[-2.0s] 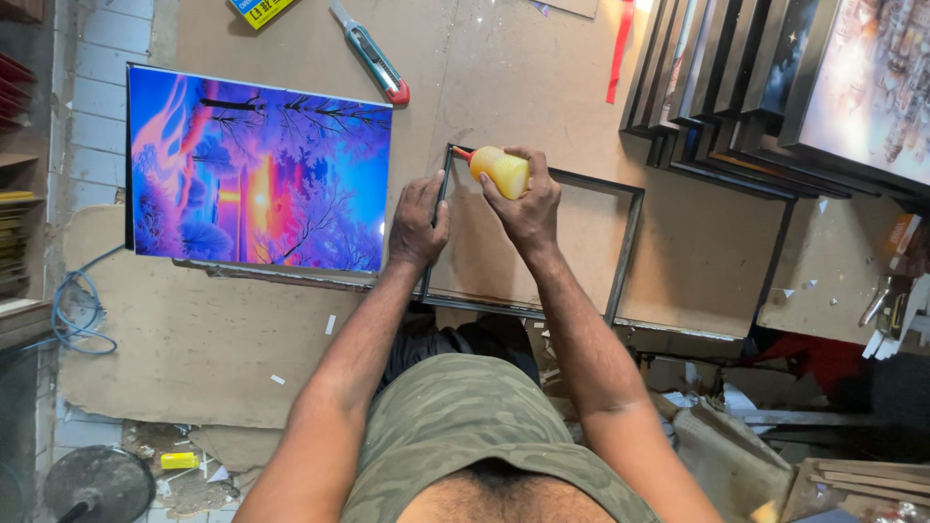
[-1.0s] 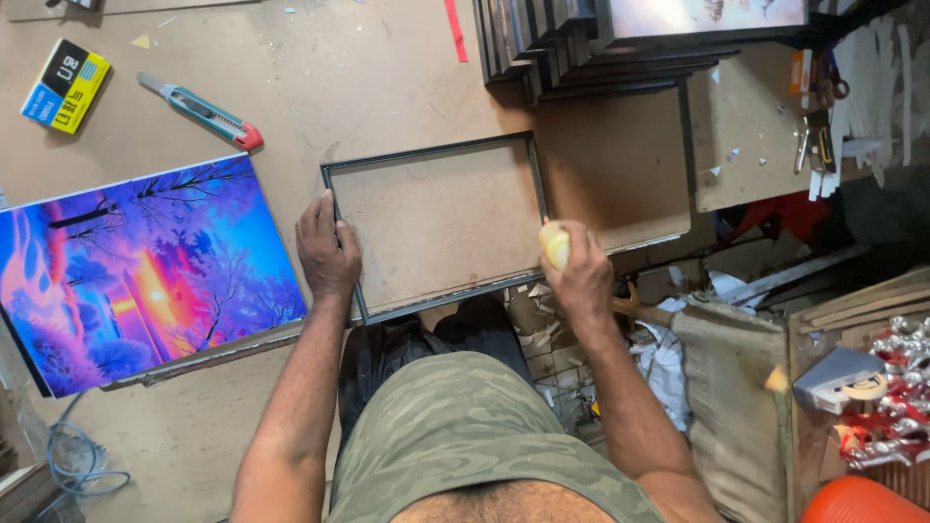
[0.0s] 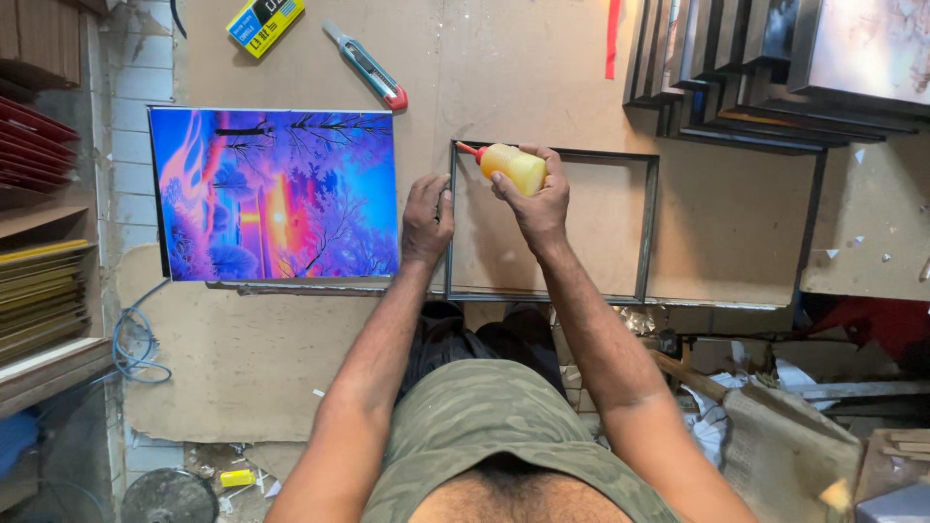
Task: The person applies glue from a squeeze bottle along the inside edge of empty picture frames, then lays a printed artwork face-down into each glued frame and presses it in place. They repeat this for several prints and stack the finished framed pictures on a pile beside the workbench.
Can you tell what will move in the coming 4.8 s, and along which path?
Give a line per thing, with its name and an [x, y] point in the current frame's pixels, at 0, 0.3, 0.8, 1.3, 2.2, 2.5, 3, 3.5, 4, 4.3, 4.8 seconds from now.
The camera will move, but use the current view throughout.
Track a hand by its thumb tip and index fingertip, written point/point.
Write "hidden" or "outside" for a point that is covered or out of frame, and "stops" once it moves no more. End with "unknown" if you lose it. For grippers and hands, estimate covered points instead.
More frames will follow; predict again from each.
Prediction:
yellow glue squeeze bottle with red nozzle: [510, 167] [502, 164] [474, 320] [625, 297] [752, 253] [746, 230] [736, 231] stops
purple and blue sunset forest print: [275, 195] [275, 195] [275, 195] [275, 195] [275, 195] [275, 195] [275, 195] [274, 192] [276, 198] [411, 222] [543, 227]
left hand: [447, 189]/[448, 169] [444, 186]/[445, 167] [445, 186]/[443, 168] [453, 193]/[452, 178] [435, 279]/[425, 260] [334, 287]/[319, 272] [197, 249]/[147, 238] [200, 264]/[141, 241] [163, 259]/[149, 233] [299, 283]/[285, 244] [454, 281]/[445, 247]
right hand: [497, 174]/[520, 148] [487, 173]/[508, 144] [474, 338]/[468, 299] [621, 314]/[639, 287] [769, 266]/[818, 245] [738, 238]/[797, 214] [505, 267]/[511, 254] [356, 268]/[378, 250] [374, 261]/[383, 233] [517, 289]/[526, 266] [647, 287]/[654, 265]

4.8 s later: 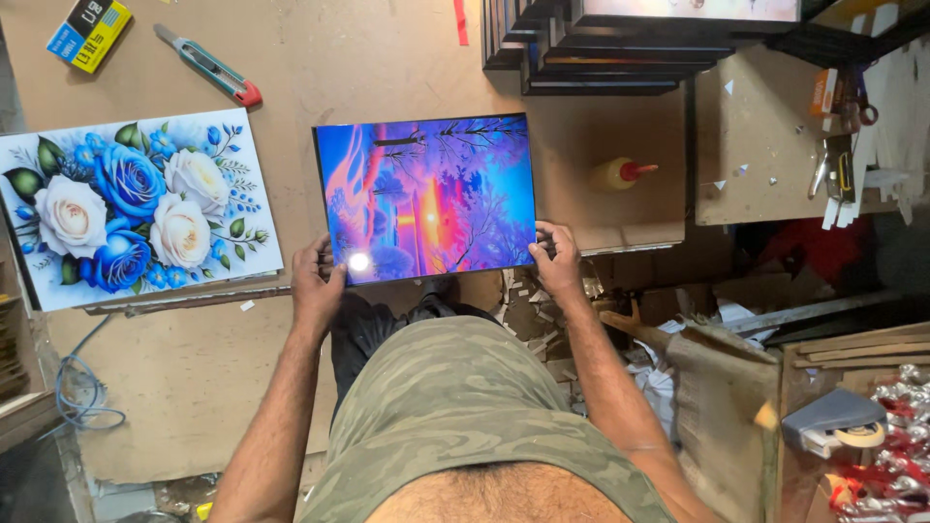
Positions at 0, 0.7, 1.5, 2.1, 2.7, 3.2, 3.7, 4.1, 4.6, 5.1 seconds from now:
purple and blue sunset forest print: [427, 199] [429, 198] [428, 198] [410, 194] [409, 192] [413, 193] [412, 194] [411, 196] [399, 164] outside
thin black picture frame: [426, 196] [428, 197] [428, 198] [411, 194] [409, 192] [413, 193] [413, 194] [411, 196] [399, 164] outside
left hand: [342, 265]/[327, 233] [346, 263]/[329, 229] [339, 267]/[328, 251] [317, 264]/[313, 244] [318, 264]/[313, 245] [326, 264]/[320, 245] [336, 266]/[317, 245] [337, 265]/[313, 239] [273, 273]/[272, 234] outside
right hand: [529, 240]/[531, 217] [529, 243]/[532, 211] [527, 244]/[531, 228] [511, 242]/[515, 228] [521, 241]/[512, 224] [519, 235]/[515, 219] [508, 240]/[522, 225] [506, 235]/[520, 220] [551, 265]/[551, 238] outside

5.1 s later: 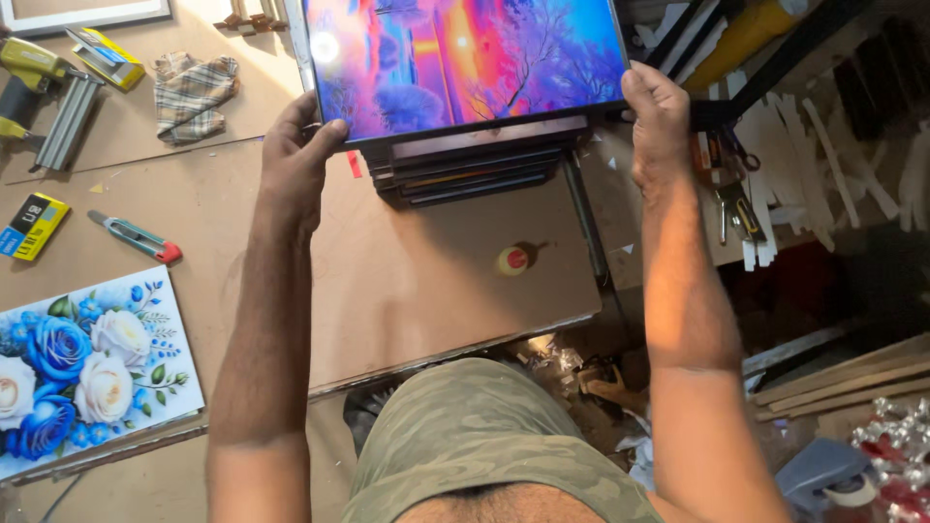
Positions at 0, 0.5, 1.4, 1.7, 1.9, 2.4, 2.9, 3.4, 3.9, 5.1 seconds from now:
yellow glue squeeze bottle with red nozzle: [513, 260] [513, 260] [513, 260] [513, 260] [513, 260] [513, 260] [511, 265] [477, 283] [337, 263] [460, 233]
purple and blue sunset forest print: [465, 36] [508, 95] stops
thin black picture frame: [465, 36] [510, 98] stops
thin black picture frame: hidden [789, 22] [766, 49] [741, 98] [744, 110] [268, 290] [321, 311] [319, 293] [276, 295] [294, 295]
left hand: [345, 118]/[335, 82] [289, 184]/[286, 174] [294, 256]/[289, 242] [309, 261]/[312, 245] [270, 305]/[273, 287] [184, 364]/[189, 321] [257, 349]/[237, 339] [254, 362]/[236, 344] [228, 303]/[208, 286] [236, 303]/[217, 274]
right hand: [626, 70]/[611, 56] [673, 39]/[687, 37] [718, 85]/[719, 85] [735, 104]/[732, 92] [726, 128]/[721, 119] [299, 413]/[285, 386] [474, 283]/[530, 257] [444, 299]/[471, 272] [285, 273]/[313, 245] [412, 230]/[436, 216]

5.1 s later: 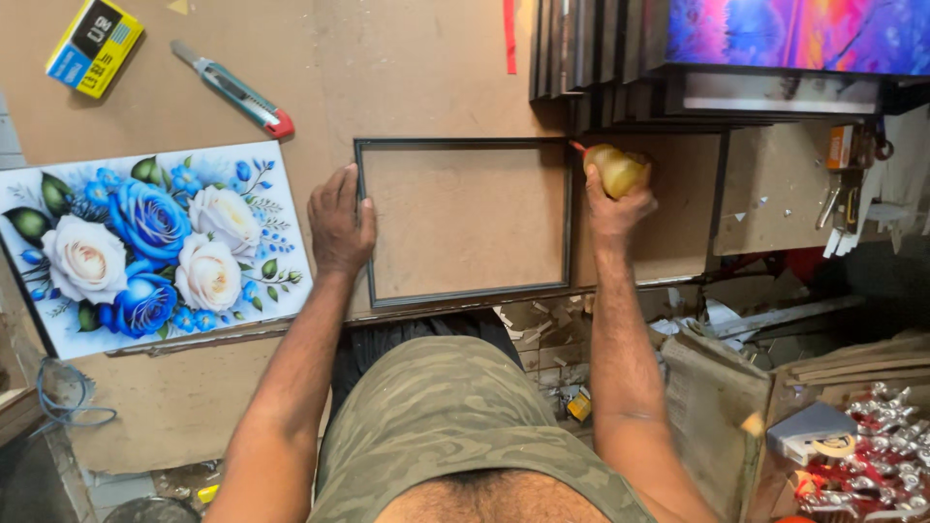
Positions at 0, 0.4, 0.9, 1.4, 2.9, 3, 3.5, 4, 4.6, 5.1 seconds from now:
yellow glue squeeze bottle with red nozzle: [615, 169] [586, 231] [565, 279] [424, 165] [585, 287] [599, 290] [640, 280] [626, 227] stops
blue and white roses print: [157, 248] [157, 248] [157, 248] [157, 248] [157, 248] [157, 248] [157, 248] [157, 248] [192, 216] [204, 219]
left hand: [368, 205]/[352, 167] [369, 206]/[356, 167] [368, 203]/[352, 170] [353, 201]/[346, 169] [363, 197]/[354, 169] [366, 200]/[359, 171] [343, 210]/[329, 182] [196, 312]/[160, 302] [80, 324]/[16, 316] [53, 327]/[39, 304]
right hand: [587, 162]/[624, 154] [577, 237]/[607, 213] [547, 282]/[580, 265] [395, 175]/[426, 150] [570, 300]/[594, 272] [588, 304]/[612, 276] [669, 296]/[667, 284] [613, 239]/[666, 217] [297, 311]/[305, 284] [288, 313]/[291, 279]

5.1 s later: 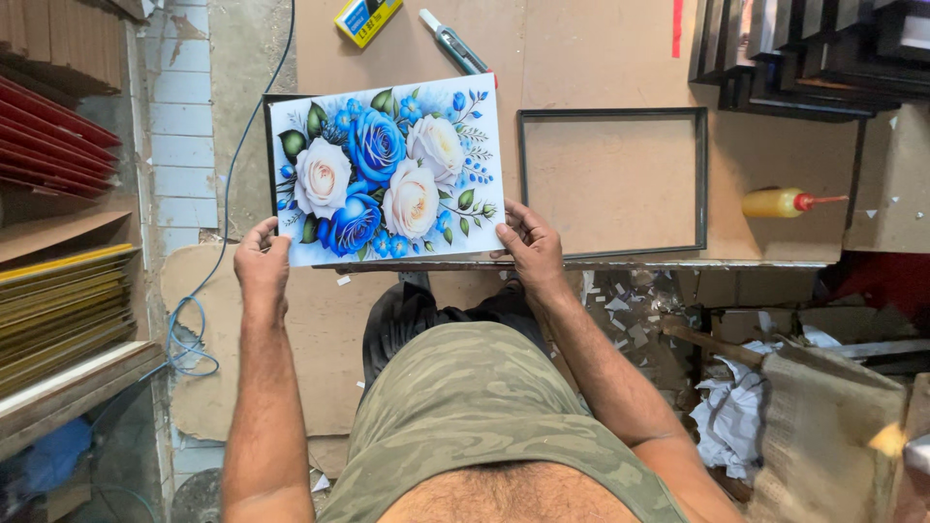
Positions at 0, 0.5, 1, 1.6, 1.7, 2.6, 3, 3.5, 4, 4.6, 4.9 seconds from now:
blue and white roses print: [387, 173] [590, 186] [610, 186] [605, 184] [605, 184] [813, 76] outside outside outside stops
thin black picture frame: [613, 182] [613, 182] [613, 182] [610, 184] [611, 184] [822, 77] outside outside outside stops
left hand: [289, 232]/[277, 213] [502, 255]/[496, 217] [529, 251]/[523, 218] [530, 255]/[515, 234] [529, 254]/[515, 234] [664, 239]/[656, 220] [850, 102]/[844, 61] outside [844, 70]/[795, 52] [556, 202]/[529, 203] [621, 182]/[603, 177]
right hand: [501, 227]/[501, 202] [692, 243]/[698, 222] [713, 232]/[718, 207] [705, 238]/[711, 222] [704, 236]/[710, 223] outside outside outside outside outside outside

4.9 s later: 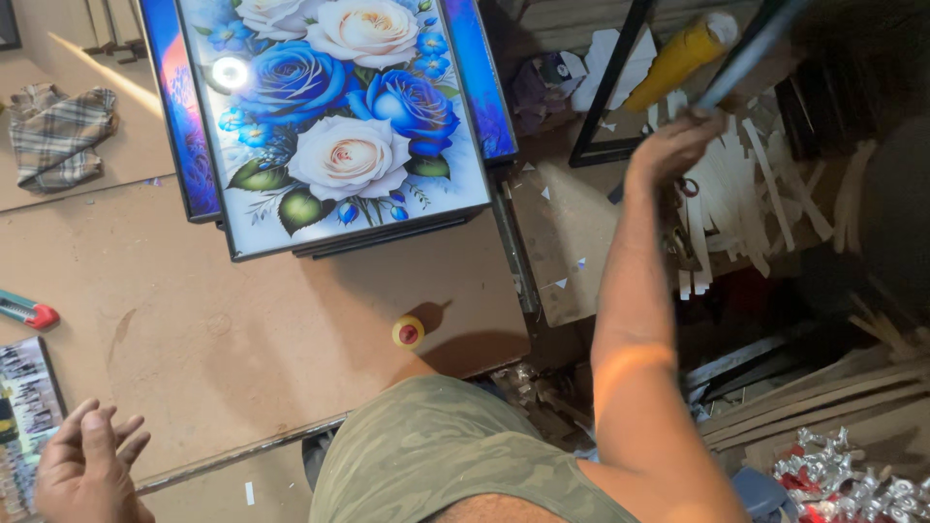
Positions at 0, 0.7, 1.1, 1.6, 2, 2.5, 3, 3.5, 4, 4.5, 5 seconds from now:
yellow glue squeeze bottle with red nozzle: [408, 331] [408, 331] [408, 331] [375, 337] [211, 350] [113, 335] [155, 324] [309, 295] [332, 456] [179, 357] [109, 343]
thin black picture frame: [719, 87] [129, 359] [152, 394] [177, 387] [166, 384] [140, 386] [156, 382] [180, 384] [183, 390] [164, 391] [158, 391]
left hand: [96, 422]/[98, 412] outside [54, 442]/[83, 413] [113, 410]/[87, 389] [110, 413]/[83, 386] [105, 418]/[70, 390] [103, 414]/[81, 386] [111, 411]/[92, 382] [115, 413]/[97, 383] [95, 407]/[82, 381] [96, 408]/[81, 381]
right hand: [707, 110]/[720, 96] [250, 449]/[211, 455] [363, 386]/[403, 369] [327, 348]/[364, 333] [154, 379]/[192, 341] [70, 363]/[76, 329] [109, 345]/[119, 318] [279, 308]/[279, 289] [295, 475]/[303, 451] [129, 381]/[154, 348] [52, 368]/[80, 334]

